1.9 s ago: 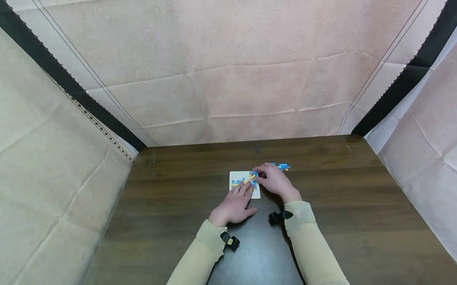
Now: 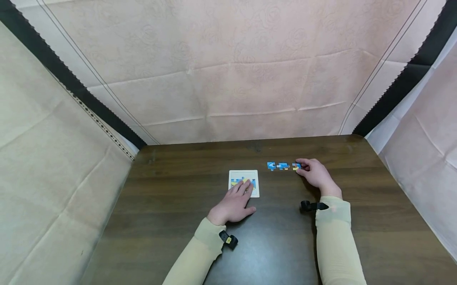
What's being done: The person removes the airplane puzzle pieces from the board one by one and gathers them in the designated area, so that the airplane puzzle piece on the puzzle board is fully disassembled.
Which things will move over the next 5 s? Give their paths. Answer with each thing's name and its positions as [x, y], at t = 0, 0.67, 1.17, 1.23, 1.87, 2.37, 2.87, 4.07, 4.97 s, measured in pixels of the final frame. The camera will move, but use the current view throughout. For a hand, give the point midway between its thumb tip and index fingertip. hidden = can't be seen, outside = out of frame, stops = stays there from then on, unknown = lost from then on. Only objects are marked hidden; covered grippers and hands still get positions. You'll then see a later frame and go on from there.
right hand: [295, 165] [293, 166] [293, 166] [293, 166] [293, 166] [295, 165] [263, 170] [251, 182] [234, 179]

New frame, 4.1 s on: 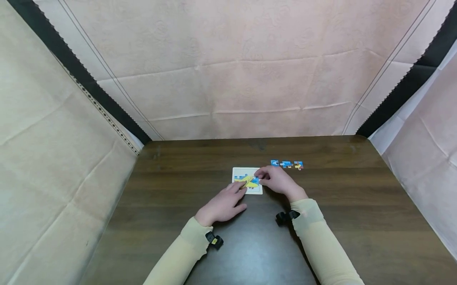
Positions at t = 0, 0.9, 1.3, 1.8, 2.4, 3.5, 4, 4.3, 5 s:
right hand: [255, 179] [238, 176] stops

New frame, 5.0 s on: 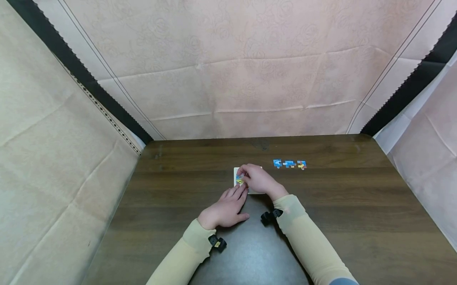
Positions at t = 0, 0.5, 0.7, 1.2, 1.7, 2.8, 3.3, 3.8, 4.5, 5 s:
blue and yellow edge puzzle piece: [240, 180] [240, 180] [240, 179] [240, 180] [240, 179] [250, 171] [275, 177] [279, 177] stops
right hand: [238, 177] [238, 177] [238, 177] [238, 178] [238, 178] [248, 169] [274, 173] [278, 174] stops

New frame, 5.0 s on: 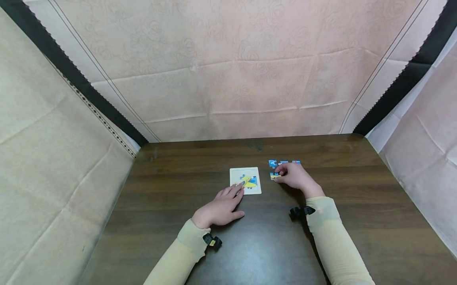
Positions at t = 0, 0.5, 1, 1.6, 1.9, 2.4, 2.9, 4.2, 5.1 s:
right hand: [273, 177] [273, 177] [273, 177] [274, 176] [272, 173] [256, 175] [246, 179] [243, 176] [243, 176]

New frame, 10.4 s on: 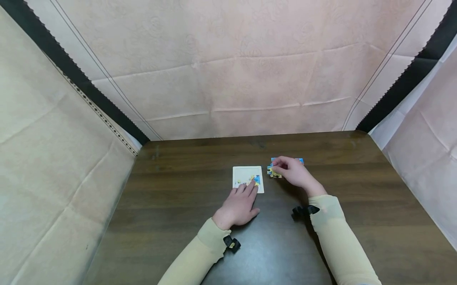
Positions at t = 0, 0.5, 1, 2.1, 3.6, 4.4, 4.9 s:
mostly yellow puzzle piece: [271, 170] [289, 173] [291, 173] [289, 173] [289, 173] [289, 174] hidden
right hand: [271, 167] [288, 168] [290, 169] [289, 175] [289, 174] [285, 167] [257, 173]

